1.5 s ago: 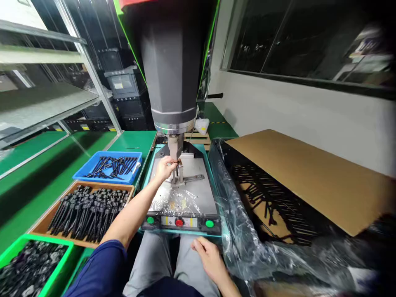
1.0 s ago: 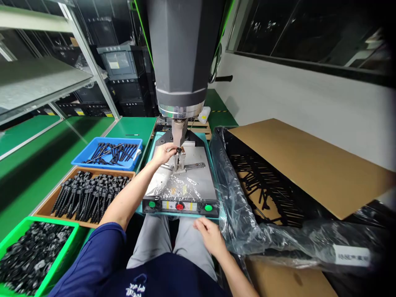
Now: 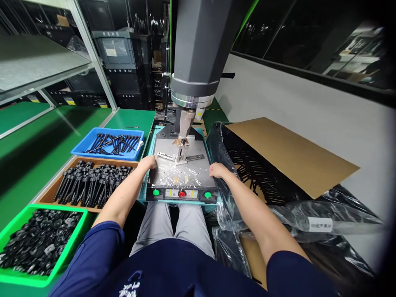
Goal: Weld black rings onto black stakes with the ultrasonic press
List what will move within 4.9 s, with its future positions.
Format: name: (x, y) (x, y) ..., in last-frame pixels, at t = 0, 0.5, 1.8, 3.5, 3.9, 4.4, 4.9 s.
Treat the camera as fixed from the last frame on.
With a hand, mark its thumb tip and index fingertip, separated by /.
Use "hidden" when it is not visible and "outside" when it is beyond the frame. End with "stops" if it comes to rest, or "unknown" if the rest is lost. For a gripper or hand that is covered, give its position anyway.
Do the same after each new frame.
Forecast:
clear plastic film: (183, 177) (191, 161) (200, 152) (190, 156) (196, 160) stops
left hand: (156, 168)/(155, 162) (159, 154)/(157, 154) (179, 129)/(172, 131) unknown

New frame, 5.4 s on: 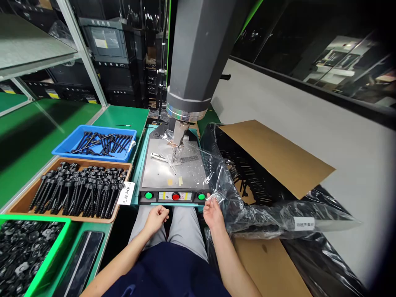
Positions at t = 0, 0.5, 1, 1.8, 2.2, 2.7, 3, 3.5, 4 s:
clear plastic film: (194, 167) (196, 169) (191, 180) (180, 202) (171, 195) (172, 183) stops
black stake with ring: (175, 148) (175, 148) (175, 148) (175, 148) (175, 148) (178, 144) (179, 146) (157, 206) (142, 206)
left hand: (170, 209)/(166, 215) (186, 201)/(186, 201) (163, 182)/(165, 179) (146, 208)/(144, 207) (146, 210)/(146, 207) (150, 220)/(147, 218) (157, 225)/(154, 223) (161, 217)/(160, 219) (142, 217)/(142, 213)
right hand: (212, 197)/(212, 198) (213, 203)/(213, 204) (220, 220)/(222, 222) (212, 222)/(211, 223) (189, 218)/(188, 219) (177, 144)/(176, 142) (177, 148)/(178, 146) (159, 203)/(160, 197) (140, 213)/(138, 203)

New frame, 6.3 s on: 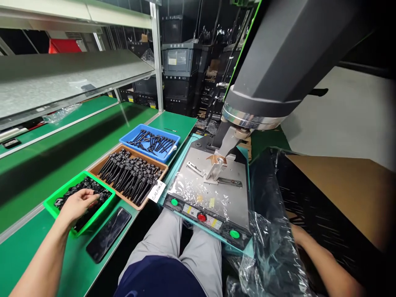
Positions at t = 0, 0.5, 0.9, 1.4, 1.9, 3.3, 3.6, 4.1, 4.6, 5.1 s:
black stake: hidden hidden (207, 238) (209, 246) (203, 221) (205, 231) (207, 230) (211, 217) (218, 169) (218, 161)
black ring: (99, 196) (152, 196) (195, 228) (198, 242) (199, 216) (202, 221) (204, 221) (212, 216) (218, 164) (221, 156)
left hand: (102, 194)/(95, 196) (152, 202)/(153, 199) (196, 233)/(200, 232) (198, 248)/(199, 234) (198, 220)/(197, 212) (199, 223)/(198, 217) (202, 223)/(201, 218) (211, 220)/(214, 215) (225, 171)/(220, 165) (221, 157)/(220, 155)

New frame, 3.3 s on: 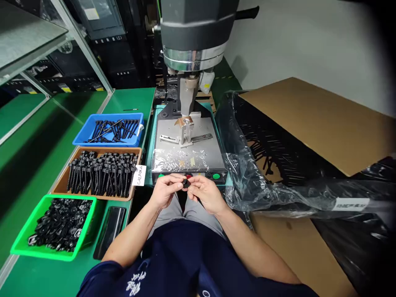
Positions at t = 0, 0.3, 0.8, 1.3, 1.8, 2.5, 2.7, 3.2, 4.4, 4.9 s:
clear plastic film: (183, 161) (183, 161) (183, 161) (183, 161) (183, 161) (189, 157) (188, 160) (183, 161) (202, 129) (202, 127)
black stake: (191, 189) (193, 187) (194, 175) (187, 131) (186, 125) stops
black ring: (186, 183) (188, 182) (193, 174) (184, 127) (185, 119) stops
left hand: (183, 186)/(181, 181) (185, 185)/(183, 181) (192, 178)/(194, 173) (191, 130)/(186, 127) (186, 119)/(184, 118) (165, 129)/(165, 127) (162, 150)/(161, 144) (159, 156)/(159, 152) unknown
right hand: (187, 187)/(188, 183) (190, 186)/(190, 182) (197, 178)/(196, 173) (203, 153)/(206, 144) (213, 169)/(213, 162) (221, 157)/(220, 152) (219, 149)/(214, 143) (207, 156)/(206, 156) (229, 130)/(232, 129) (233, 130)/(233, 125)

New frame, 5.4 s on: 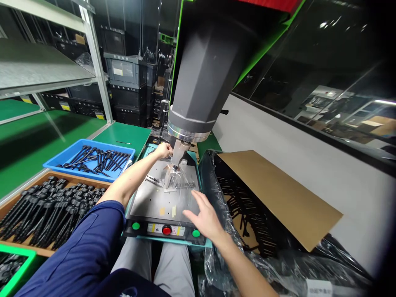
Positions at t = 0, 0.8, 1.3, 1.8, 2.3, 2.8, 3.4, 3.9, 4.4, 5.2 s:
clear plastic film: (178, 177) (168, 177) (169, 183) (173, 180) (173, 180) (173, 180) (181, 198) (188, 208) (182, 221) (161, 228)
left hand: (173, 154)/(171, 153) (162, 151)/(157, 153) (144, 166)/(141, 161) (134, 224)/(129, 215) (133, 227)/(126, 219) (155, 234)/(154, 229) (162, 238)/(162, 236) (166, 188)/(175, 192) (156, 198)/(151, 198) (130, 253)/(121, 260)
right hand: (187, 209)/(191, 190) (178, 198)/(176, 189) (187, 228)/(188, 222) (196, 237)/(191, 245) (190, 242)/(188, 249) (200, 237)/(196, 234) (202, 241)/(202, 242) (207, 262)/(205, 262) (212, 287)/(211, 285) (206, 296)/outside

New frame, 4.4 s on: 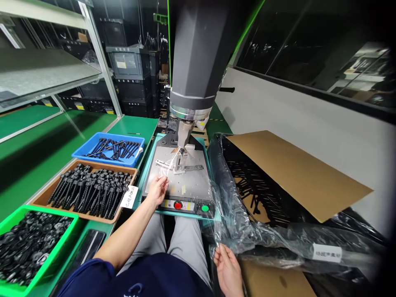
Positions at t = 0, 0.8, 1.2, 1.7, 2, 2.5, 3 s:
clear plastic film: (191, 194) (173, 202) (168, 205) (175, 207) stops
black stake: (182, 153) (182, 153) (182, 153) (184, 153) (183, 151) (177, 181) (160, 205)
black ring: (182, 151) (182, 151) (182, 151) (181, 151) (181, 150) (176, 181) (163, 197)
left hand: (166, 177)/(162, 177) (148, 220)/(142, 226) (145, 221)/(140, 228) (147, 222)/(144, 221) (140, 234)/(137, 230) (160, 212)/(162, 203) (161, 212)/(160, 216)
right hand: (220, 247)/(220, 247) (215, 255)/(219, 258) (208, 263)/(213, 263) (183, 156)/(185, 151) (180, 151)/(180, 150) (173, 185)/(176, 179) (161, 200)/(166, 196)

